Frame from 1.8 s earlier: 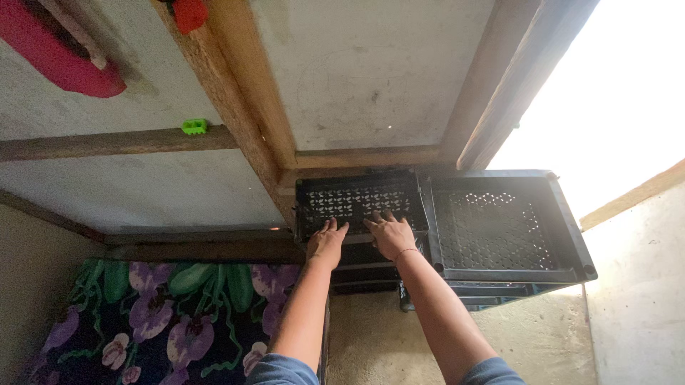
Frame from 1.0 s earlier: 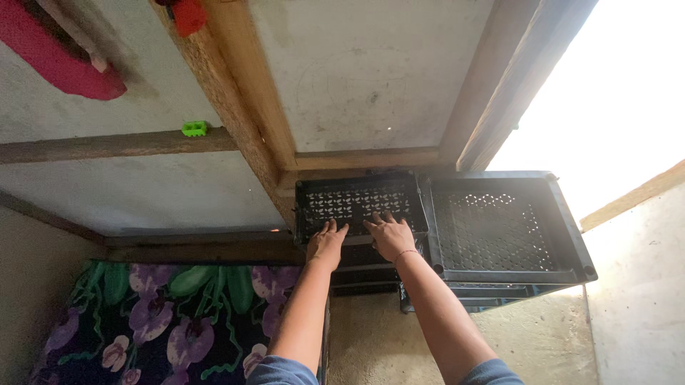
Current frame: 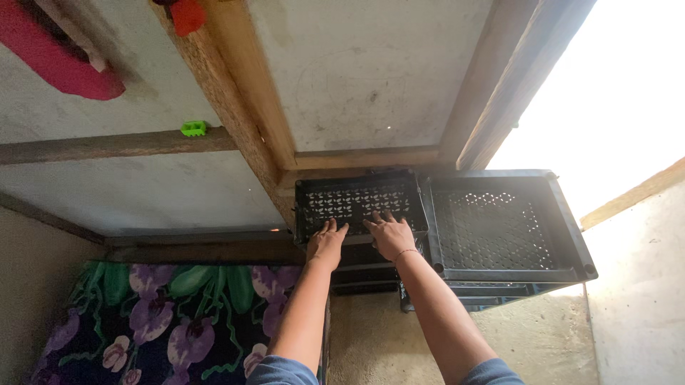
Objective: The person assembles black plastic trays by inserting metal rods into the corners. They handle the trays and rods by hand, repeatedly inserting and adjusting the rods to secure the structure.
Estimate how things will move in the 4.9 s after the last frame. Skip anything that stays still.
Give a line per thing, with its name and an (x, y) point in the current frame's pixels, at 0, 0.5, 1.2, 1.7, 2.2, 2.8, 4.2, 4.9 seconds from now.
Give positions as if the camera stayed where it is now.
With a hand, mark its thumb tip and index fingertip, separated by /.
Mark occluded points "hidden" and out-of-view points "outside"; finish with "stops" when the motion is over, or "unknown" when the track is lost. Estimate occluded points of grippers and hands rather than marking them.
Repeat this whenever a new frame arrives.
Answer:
black tiered plastic tray rack: (359, 214) (359, 214) (357, 218) (357, 212) (355, 193) (233, 269) outside outside
left hand: (328, 249)/(345, 223) (331, 249)/(342, 224) (318, 254)/(295, 238) (300, 237)/(296, 232) (282, 218)/(282, 214) (146, 332)/(141, 324) outside outside
right hand: (375, 245)/(364, 219) (377, 250)/(370, 223) (398, 245)/(435, 217) (420, 227)/(423, 204) (434, 201)/(436, 179) (327, 238)/(325, 213) (130, 377)/(129, 368) (134, 380)/(126, 375)

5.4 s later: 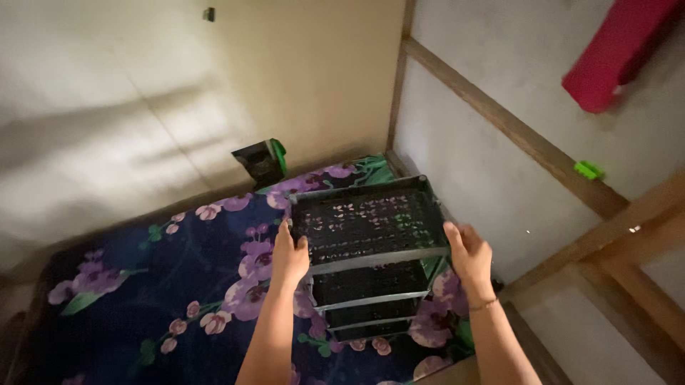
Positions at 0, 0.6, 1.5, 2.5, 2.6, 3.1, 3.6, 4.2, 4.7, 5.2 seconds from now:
black tiered plastic tray rack: (367, 237) (375, 246) (401, 240) stops
small black plastic hook: hidden hidden (292, 230) (287, 230) (286, 230) (252, 252) (246, 300) (277, 332) (269, 320) hidden
left hand: (303, 237)/(287, 219) (302, 233)/(297, 220) (290, 241)/(288, 228) (285, 239)/(283, 227) (285, 239)/(284, 228) (243, 264)/(244, 257) (235, 311)/(232, 307) (275, 337)/(272, 329) (274, 341)/(274, 334) (235, 311)/(235, 300)
right hand: (449, 229)/(455, 242) (356, 219)/(358, 202) (296, 237)/(289, 228) (289, 235)/(284, 224) (288, 235)/(284, 224) (255, 248)/(248, 239) (249, 297)/(248, 291) (274, 323)/(275, 320) (274, 319)/(270, 316) (254, 304)/(252, 297)

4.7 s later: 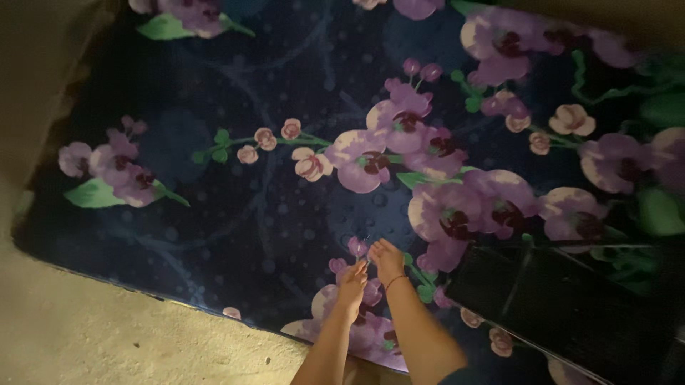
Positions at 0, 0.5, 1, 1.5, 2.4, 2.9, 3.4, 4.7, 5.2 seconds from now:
black tiered plastic tray rack: (578, 305) (578, 305) (578, 305) (578, 305) (664, 279) outside outside stops
small black plastic hook: hidden hidden hidden hidden hidden hidden hidden (404, 286) (371, 236)
left hand: (365, 271)/(367, 258) (385, 328)/(385, 282) unknown
right hand: (378, 240)/(373, 228) (424, 327)/(419, 291) unknown

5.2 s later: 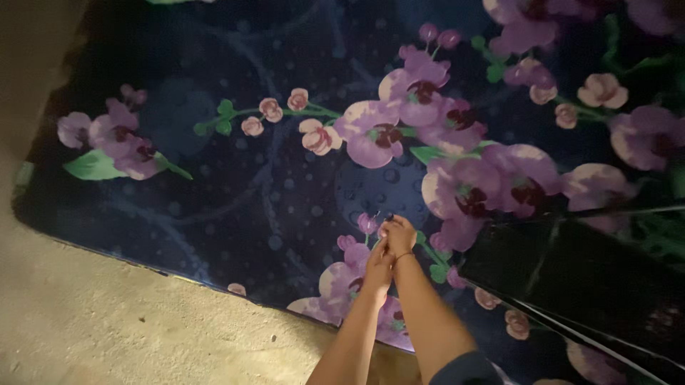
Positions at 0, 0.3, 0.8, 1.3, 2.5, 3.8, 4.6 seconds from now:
black tiered plastic tray rack: (589, 289) (589, 289) (589, 289) (589, 289) outside outside outside
left hand: (393, 253)/(392, 234) (394, 252)/(392, 235) (395, 266)/(397, 234) unknown
right hand: (383, 218)/(388, 211) (388, 217)/(385, 205) (428, 251)/(433, 226) unknown

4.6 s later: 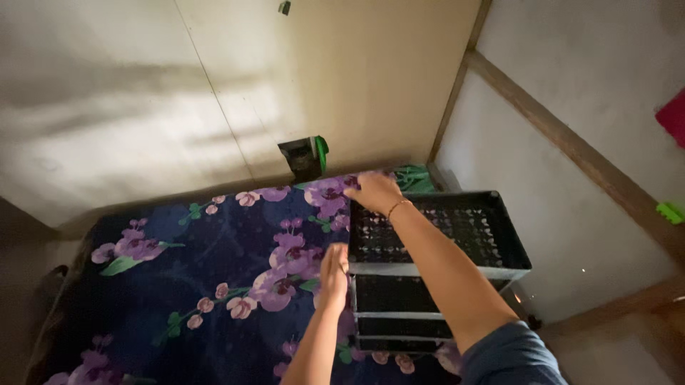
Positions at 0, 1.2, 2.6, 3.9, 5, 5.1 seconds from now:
black tiered plastic tray rack: (428, 244) (442, 262) (444, 270) (485, 269) (490, 276) (491, 276)
left hand: (340, 243)/(348, 252) (349, 217)/(357, 210) (362, 201)/(370, 201) (405, 192)/(416, 197) stops
right hand: (344, 191)/(364, 189) (348, 204)/(362, 207) (363, 191)/(374, 204) (409, 191)/(427, 195) (418, 200)/(423, 202) (419, 199)/(424, 203)

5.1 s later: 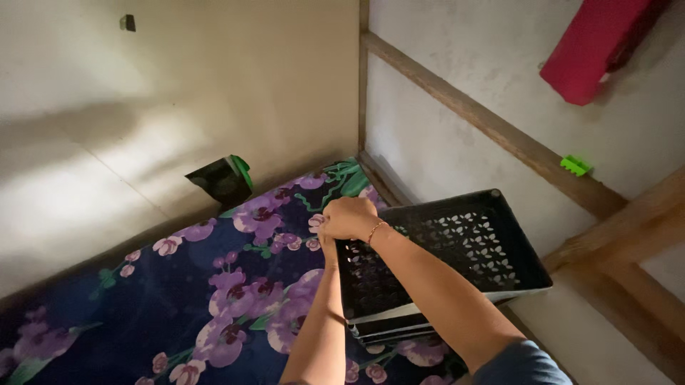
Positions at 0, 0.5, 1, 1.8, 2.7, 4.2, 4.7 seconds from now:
black tiered plastic tray rack: (433, 262) (421, 258) (411, 250) (428, 239) (409, 247) (369, 287) (379, 290)
left hand: (322, 208)/(337, 212) (323, 207)/(339, 212) (310, 205)/(319, 211) (471, 276)/(456, 268) (510, 272)/(491, 269) (475, 226)/(451, 224) (477, 232)/(469, 220)
right hand: (329, 227)/(337, 228) (310, 224)/(329, 216) (564, 213)/(557, 209) (518, 272)/(500, 267) (499, 270)/(486, 281) (464, 234)/(451, 227) (470, 237)/(458, 230)

